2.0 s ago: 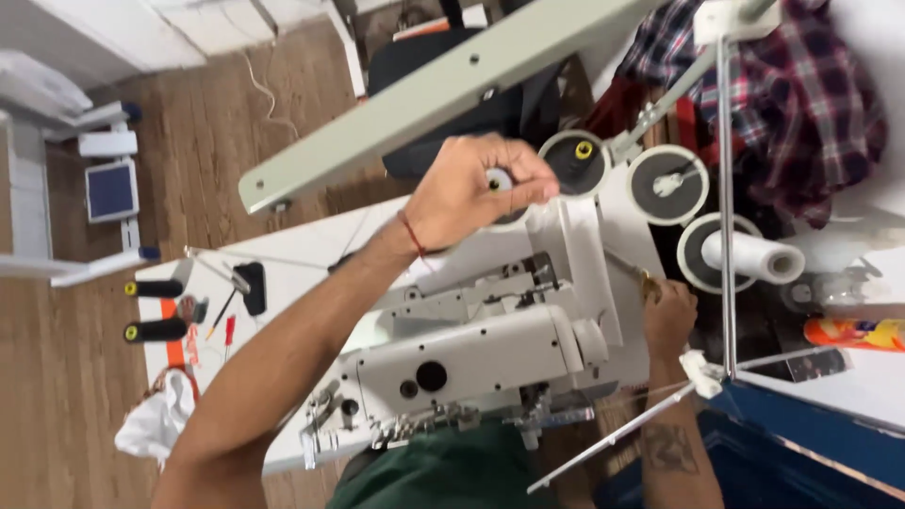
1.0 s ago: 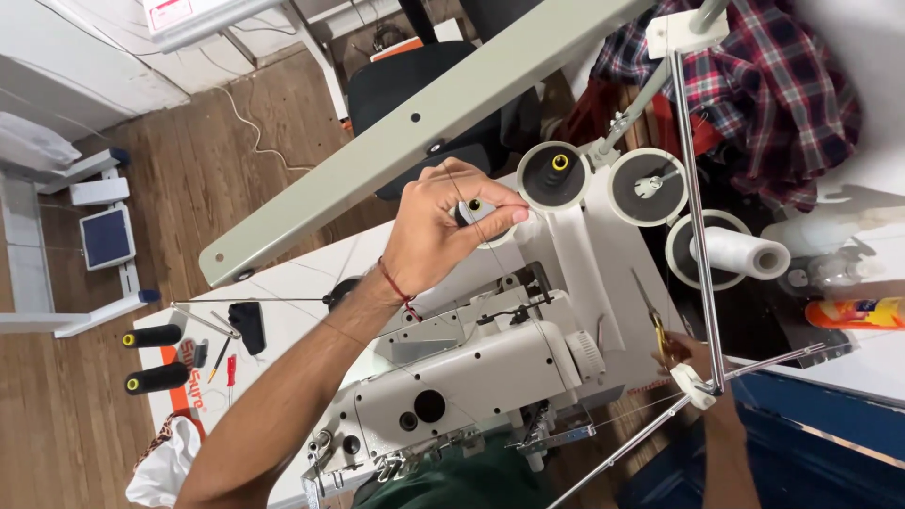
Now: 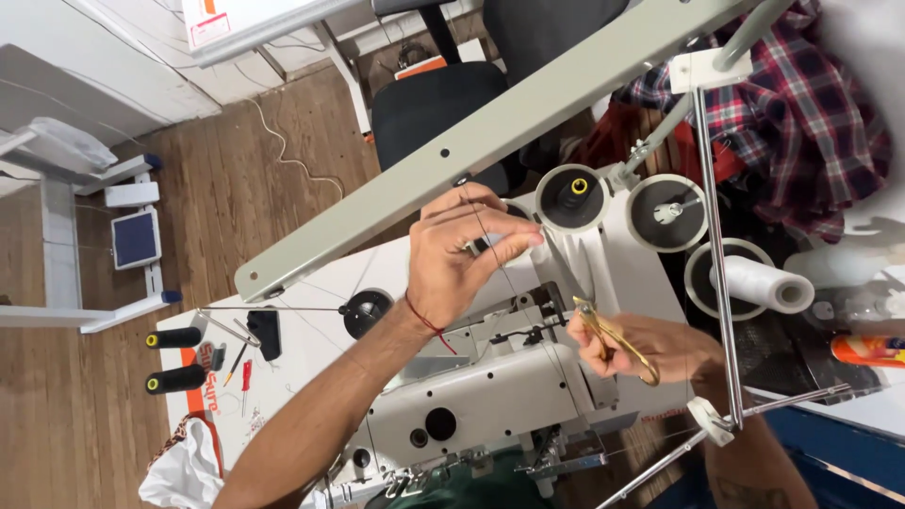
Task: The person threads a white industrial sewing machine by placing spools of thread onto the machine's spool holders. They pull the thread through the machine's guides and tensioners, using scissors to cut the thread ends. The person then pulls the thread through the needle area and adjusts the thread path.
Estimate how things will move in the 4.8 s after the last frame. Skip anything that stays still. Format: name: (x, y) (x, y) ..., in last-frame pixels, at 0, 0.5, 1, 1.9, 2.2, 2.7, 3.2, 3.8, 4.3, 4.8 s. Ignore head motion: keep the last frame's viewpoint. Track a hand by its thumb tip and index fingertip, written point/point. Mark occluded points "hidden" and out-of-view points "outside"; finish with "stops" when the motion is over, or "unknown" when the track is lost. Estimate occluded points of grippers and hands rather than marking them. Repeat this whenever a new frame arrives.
gold-handled scissors: (585, 308) (571, 301) (566, 284) (642, 331) (671, 363) (654, 337) (640, 356) hidden hidden hidden
thin black thread: hidden hidden hidden hidden hidden hidden (380, 310) (408, 273) (400, 279) (383, 286)
left hand: (539, 241)/(537, 232) (538, 247)/(536, 239) (541, 247)/(540, 242) (440, 205)/(458, 190) (387, 231)/(417, 213) (347, 227)/(364, 211) (369, 315)/(373, 307) (409, 290)/(405, 266) (401, 285)/(395, 281) (380, 288)/(378, 283)
right hand: (611, 366)/(594, 367) (582, 366)/(586, 364) (556, 344)/(567, 328) (630, 378)/(635, 367) (660, 393)/(661, 371) (646, 366)/(663, 364) (656, 369)/(644, 351) (486, 358)/(468, 336) (444, 339)/(435, 325) (429, 318)/(429, 307)

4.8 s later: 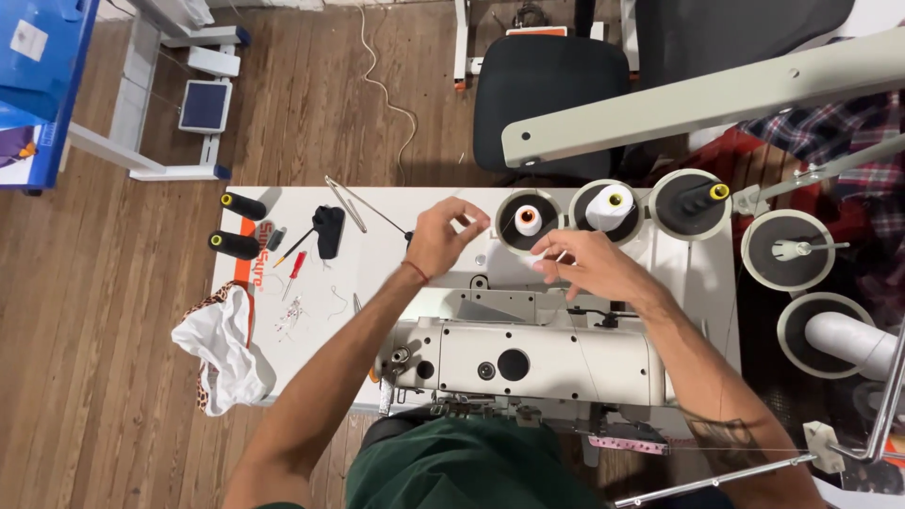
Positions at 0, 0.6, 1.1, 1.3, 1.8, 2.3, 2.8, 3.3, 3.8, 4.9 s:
thin black thread: (491, 223) (508, 235) (512, 233) (509, 229) (499, 228) (519, 248) (557, 239) (553, 239) (555, 241) (561, 227)
left hand: (487, 225)/(486, 219) (505, 236)/(503, 231) (514, 232)/(515, 233) (513, 226)/(514, 228) (503, 221)/(503, 222) (495, 218)/(499, 192) (555, 247)/(565, 227) (556, 245)/(553, 242) (550, 248)/(552, 242) (558, 242)/(560, 229)
right hand: (537, 268)/(534, 258) (545, 275)/(541, 268) (519, 247)/(507, 241) (517, 236)/(498, 239) (506, 253)/(491, 245) (534, 247)/(526, 252) (565, 244)/(557, 245) (566, 245)/(558, 225) (575, 236)/(562, 233) (586, 205)/(583, 212)

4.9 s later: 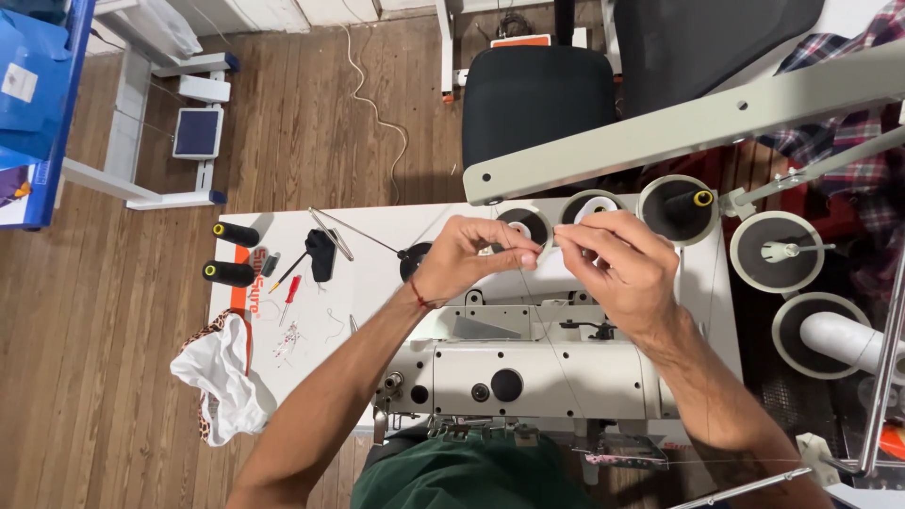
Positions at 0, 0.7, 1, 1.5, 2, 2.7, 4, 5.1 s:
thin black thread: (543, 249) (534, 244) (532, 246) (533, 245) (536, 247) (538, 250) (549, 261) (581, 266)
left hand: (542, 263)/(542, 249) (531, 248)/(529, 245) (526, 241)/(526, 245) (534, 245)/(531, 249) (536, 251)/(535, 250) (533, 245)/(536, 247) (540, 263)/(541, 258) (575, 279)/(578, 268)
right hand: (566, 226)/(562, 234) (544, 240)/(537, 249) (548, 266)/(533, 259) (538, 250)/(560, 226) (544, 247)/(540, 239) (547, 255)/(550, 250) (579, 264)/(574, 273) (596, 263)/(593, 264)

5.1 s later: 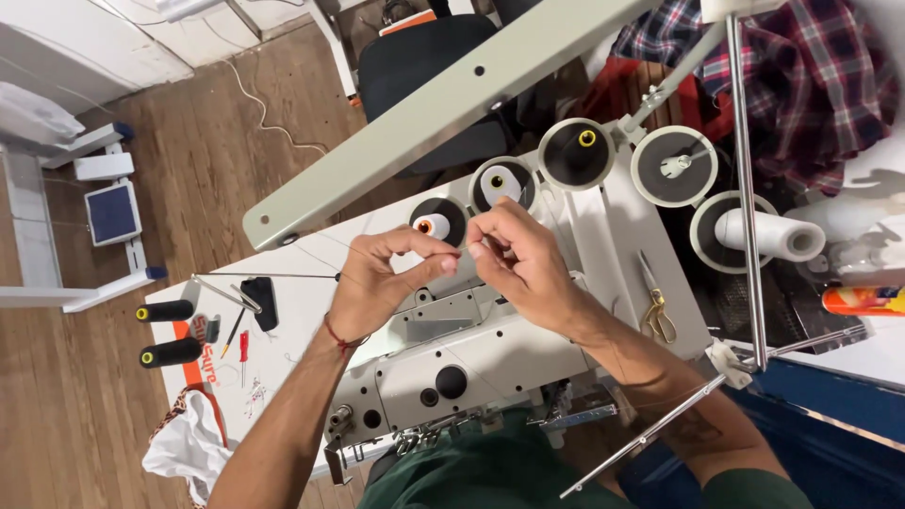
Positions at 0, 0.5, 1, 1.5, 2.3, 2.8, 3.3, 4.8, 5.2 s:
gold-handled scissors: (655, 297) (655, 297) (656, 297) (668, 312) (617, 309) (505, 279) (486, 267) (521, 286) (585, 298)
thin black thread: (462, 252) (443, 247) (431, 228) (425, 222) (422, 232) (429, 229) (430, 234) (446, 245) hidden
left hand: (461, 266)/(460, 254) (441, 252)/(438, 249) (430, 230)/(424, 231) (428, 222)/(424, 227) (420, 234)/(417, 238) (428, 234)/(423, 237) (430, 240)/(426, 236) (445, 251)/(441, 250) (437, 249)/(439, 233)
right hand: (475, 244)/(473, 246) (607, 327)/(597, 334) (642, 331)/(654, 322) (677, 339)/(702, 327) (658, 338)/(626, 340) (535, 316)/(517, 327) (513, 318)/(476, 269) (544, 345)/(516, 287) (586, 329)/(600, 324)

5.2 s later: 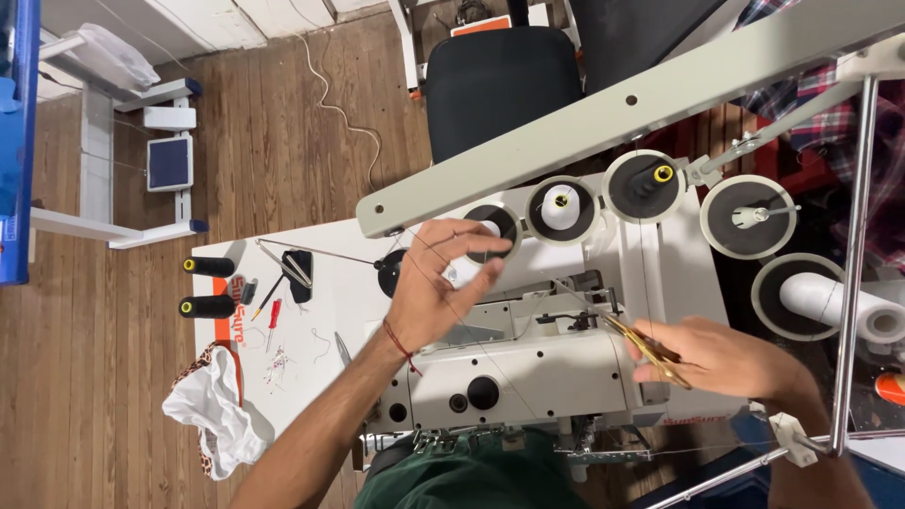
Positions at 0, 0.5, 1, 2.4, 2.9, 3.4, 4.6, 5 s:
gold-handled scissors: (632, 336) (667, 356) (731, 413) hidden hidden hidden hidden hidden
orange and black scissors: (345, 355) (345, 355) (345, 355) (354, 370) (350, 376) stops
white garment with leopard-print trim: (211, 407) (211, 407) (211, 407) (211, 407) (222, 405) (181, 508) (189, 508) (236, 404)
left hand: (501, 262)/(507, 247) (408, 244)/(429, 221) (363, 301)/(384, 277) (379, 410)/(371, 383) (187, 383)/(147, 388) outside outside (216, 394)/(207, 384)
right hand: (629, 368)/(644, 366) (676, 401)/(668, 384) (747, 457)/(745, 470) unknown

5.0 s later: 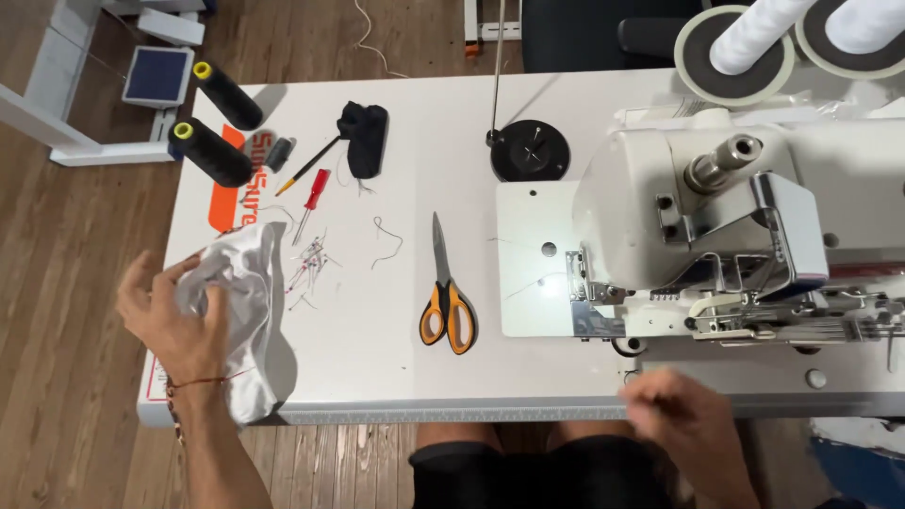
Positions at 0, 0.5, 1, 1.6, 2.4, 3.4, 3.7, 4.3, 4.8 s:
white garment with leopard-print trim: (238, 314) (220, 331) stops
left hand: (208, 286)/(198, 265) (442, 305)/(443, 305) (578, 347)/(566, 276) (554, 310)/(525, 260) (587, 322)/(570, 285) (584, 337)/(566, 264) (572, 333)/(537, 266) (565, 302)/(534, 296) (633, 359)/(629, 354)
right hand: (633, 408)/(628, 406) (602, 283)/(609, 285) (605, 271)/(613, 268) (598, 256)/(609, 269) (611, 283)/(616, 291) (620, 289)/(624, 295) (626, 294)/(628, 298) (623, 325)/(620, 324) (645, 368)/(638, 364)

